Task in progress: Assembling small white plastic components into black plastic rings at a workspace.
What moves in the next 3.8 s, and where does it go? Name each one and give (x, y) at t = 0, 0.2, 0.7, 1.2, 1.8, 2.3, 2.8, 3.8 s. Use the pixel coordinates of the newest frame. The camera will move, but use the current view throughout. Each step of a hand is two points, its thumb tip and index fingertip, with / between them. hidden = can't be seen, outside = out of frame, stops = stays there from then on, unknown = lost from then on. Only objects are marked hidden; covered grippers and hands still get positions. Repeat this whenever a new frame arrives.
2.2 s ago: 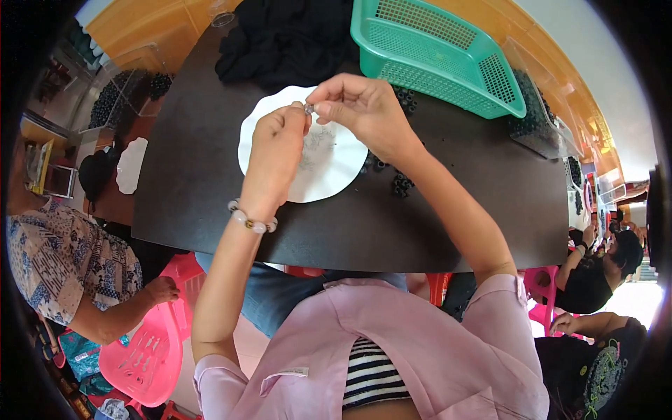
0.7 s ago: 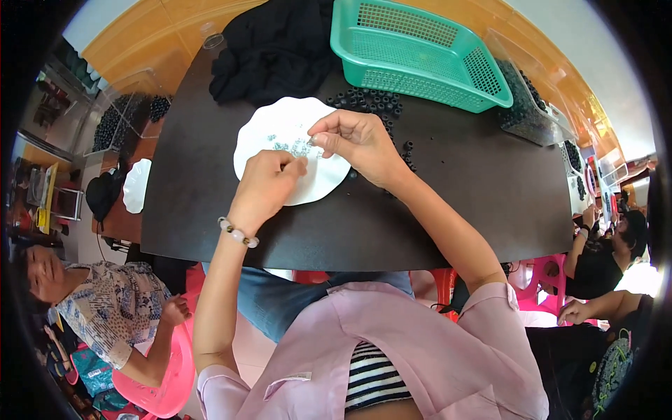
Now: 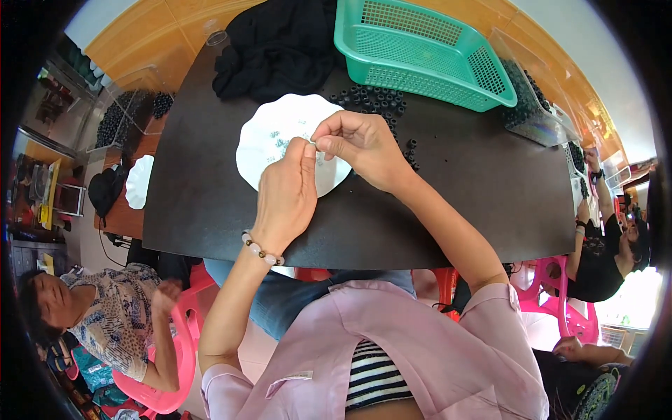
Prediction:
black plastic ring: hidden (304, 176) (303, 180) (304, 171) (340, 207) (363, 239) (362, 233) (366, 240)
small silvery spring: (313, 144) (317, 150) (317, 143) (316, 144) (364, 187) (370, 242) (379, 236) hidden
left hand: (316, 150)/(310, 158) (308, 148)/(311, 171) (315, 158)/(304, 174) (311, 141)/(312, 167) (325, 198)/(356, 184) (355, 232)/(366, 215) (345, 227)/(364, 226) (352, 246)/(359, 229)
right hand: (320, 144)/(316, 141) (324, 146)/(320, 143) (325, 138)/(320, 132) (326, 147)/(320, 144) (379, 189)/(375, 184) (383, 239)/(383, 234) (385, 239)/(386, 232) (380, 243)/(381, 235)

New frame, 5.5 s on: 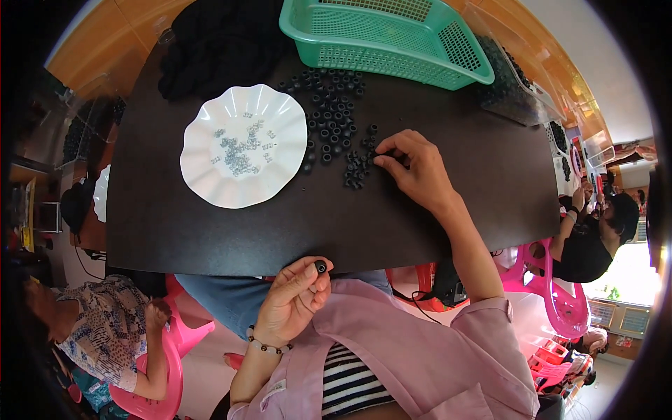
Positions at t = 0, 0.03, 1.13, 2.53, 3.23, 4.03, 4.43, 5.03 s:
black plastic ring: (320, 267) (320, 267) (322, 263) (338, 281) (330, 279) (299, 236) (286, 233) (299, 245)
small black plastic plug: hidden hidden (332, 255) (345, 282) (336, 279) (309, 249) (295, 234) (308, 244)
left hand: (309, 268)/(328, 263) (309, 268)/(328, 263) (308, 269)/(327, 261) (331, 284)/(341, 278) (326, 281)/(336, 281) (289, 240)/(303, 252) (271, 231)/(292, 237) (287, 253)/(305, 248)
right hand: (385, 160)/(385, 150) (385, 160)/(385, 149) (339, 256)/(332, 245) (345, 300)/(322, 276) (340, 294)/(313, 270) (306, 252)/(284, 231) (271, 191)/(250, 173) (322, 243)/(297, 227)

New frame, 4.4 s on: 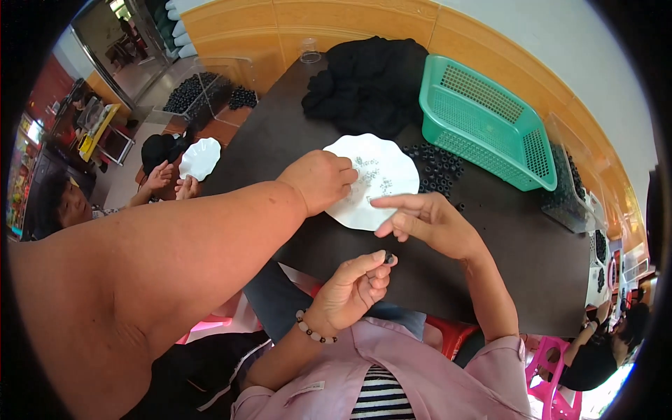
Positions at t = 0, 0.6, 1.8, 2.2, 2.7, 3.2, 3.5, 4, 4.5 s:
black plastic ring: (387, 257) (393, 270) (411, 277) (442, 261) hidden hidden hidden hidden hidden
black plastic ring: hidden hidden hidden hidden hidden hidden hidden (441, 247) (405, 267)
left hand: (376, 252)/(390, 262) (383, 272)/(395, 274) (404, 273)/(407, 283) (412, 269)/(425, 273) (394, 272)/(406, 272) (392, 271)/(407, 269) (393, 272)/(406, 271) (411, 260)/(424, 263) (395, 262)/(413, 263)
right hand: (395, 222)/(378, 204) (417, 270)/(400, 255) (411, 288)/(412, 272) (448, 266)/(448, 254) (591, 187)/(593, 182) (476, 213)/(469, 200) (468, 211)/(460, 201) (441, 257)/(443, 241) (406, 277)/(404, 260)

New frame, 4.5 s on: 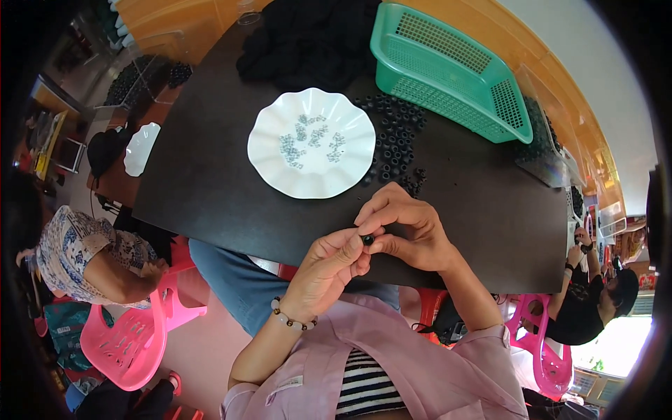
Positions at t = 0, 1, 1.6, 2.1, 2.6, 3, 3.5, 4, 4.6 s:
black plastic ring: (368, 239) (324, 224) (348, 240) (361, 272) (343, 246) (345, 246) (356, 248) (367, 250) (366, 254)
small silvery spring: hidden hidden (352, 242) (347, 245) (343, 247) (345, 247) (356, 249) (368, 251) hidden
small black plastic plug: hidden hidden hidden hidden hidden hidden (425, 218) (381, 250) (374, 255)
left hand: (355, 235)/(376, 233) (312, 221)/(331, 225) (336, 241)/(349, 237) (352, 266)/(364, 263) (332, 241)/(346, 250) (332, 240)/(348, 250) (343, 243)/(357, 252) (353, 249)/(366, 256) (353, 252)/(367, 251)
right hand: (370, 251)/(365, 232) (341, 157)/(334, 150) (360, 249)/(363, 238) (370, 279)/(368, 257) (427, 204)/(427, 196) (414, 212)/(416, 203) (427, 221)/(427, 213) (384, 252)/(384, 242) (375, 262)/(379, 249)

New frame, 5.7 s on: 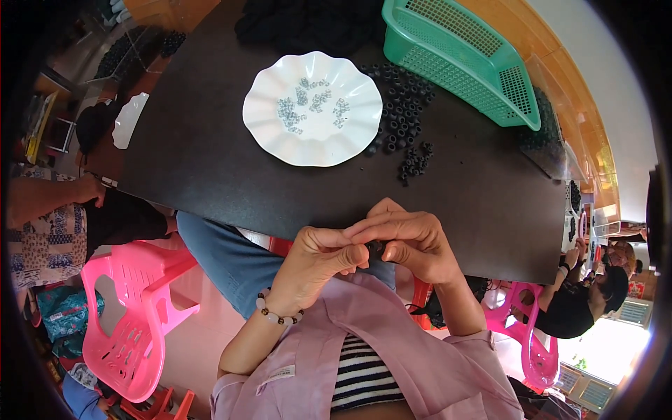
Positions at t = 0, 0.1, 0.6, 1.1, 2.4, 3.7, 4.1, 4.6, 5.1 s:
black plastic ring: (374, 249) (372, 248) (374, 255) hidden (392, 223) hidden hidden hidden hidden
small black plastic plug: (380, 250) (378, 249) (380, 256) hidden (400, 223) hidden hidden hidden hidden
left hand: (362, 249)/(368, 254) (364, 250)/(368, 252) (367, 255)/(369, 259) (369, 251)/(365, 262) (381, 222)/(388, 222) (364, 223)/(378, 213) (364, 221)/(378, 214) (365, 220)/(381, 217) (365, 218)/(382, 218)
right hand: (386, 259)/(359, 239) (381, 260)/(358, 241) (376, 265)/(360, 244) (370, 255)/(359, 239) (395, 240)/(397, 208) (567, 135)/(572, 134) (443, 146)/(446, 130) (390, 153)/(400, 139) (394, 154)/(401, 142)

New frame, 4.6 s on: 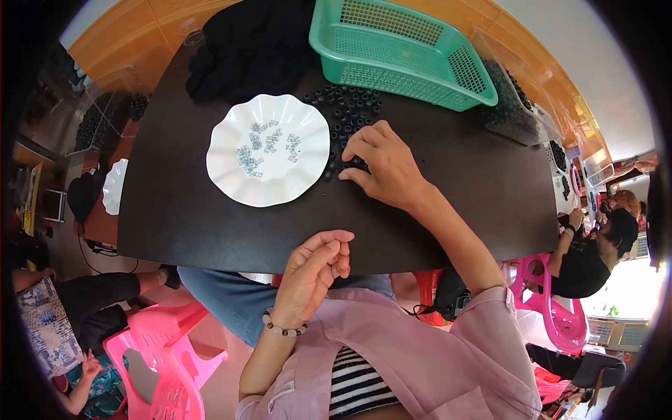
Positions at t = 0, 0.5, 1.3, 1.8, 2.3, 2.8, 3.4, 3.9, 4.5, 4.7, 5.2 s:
black plastic ring: hidden hidden (348, 240) (343, 243) (344, 254) (329, 253) (307, 242) (308, 240) (309, 241) (322, 248) (327, 249)
small silvery spring: hidden hidden hidden hidden hidden hidden hidden hidden (313, 234) (325, 248) hidden
left hand: (335, 243)/(350, 236) (334, 241)/(351, 237) (330, 240)/(353, 238) (328, 242)/(347, 236) (328, 252)/(348, 245) (315, 251)/(332, 254) (296, 243)/(314, 241) (296, 239)/(316, 240) (297, 245)/(316, 237) (313, 252)/(326, 242) (320, 253)/(332, 241)
right hand: (350, 172)/(354, 158) (353, 173)/(356, 160) (352, 248)/(350, 202) (349, 253)/(342, 224) (352, 261)/(346, 245) (379, 230)/(373, 216) (316, 161)/(308, 156) (270, 169)/(267, 164) (331, 229)/(327, 220) (344, 247)/(341, 238) (342, 246)/(340, 232)

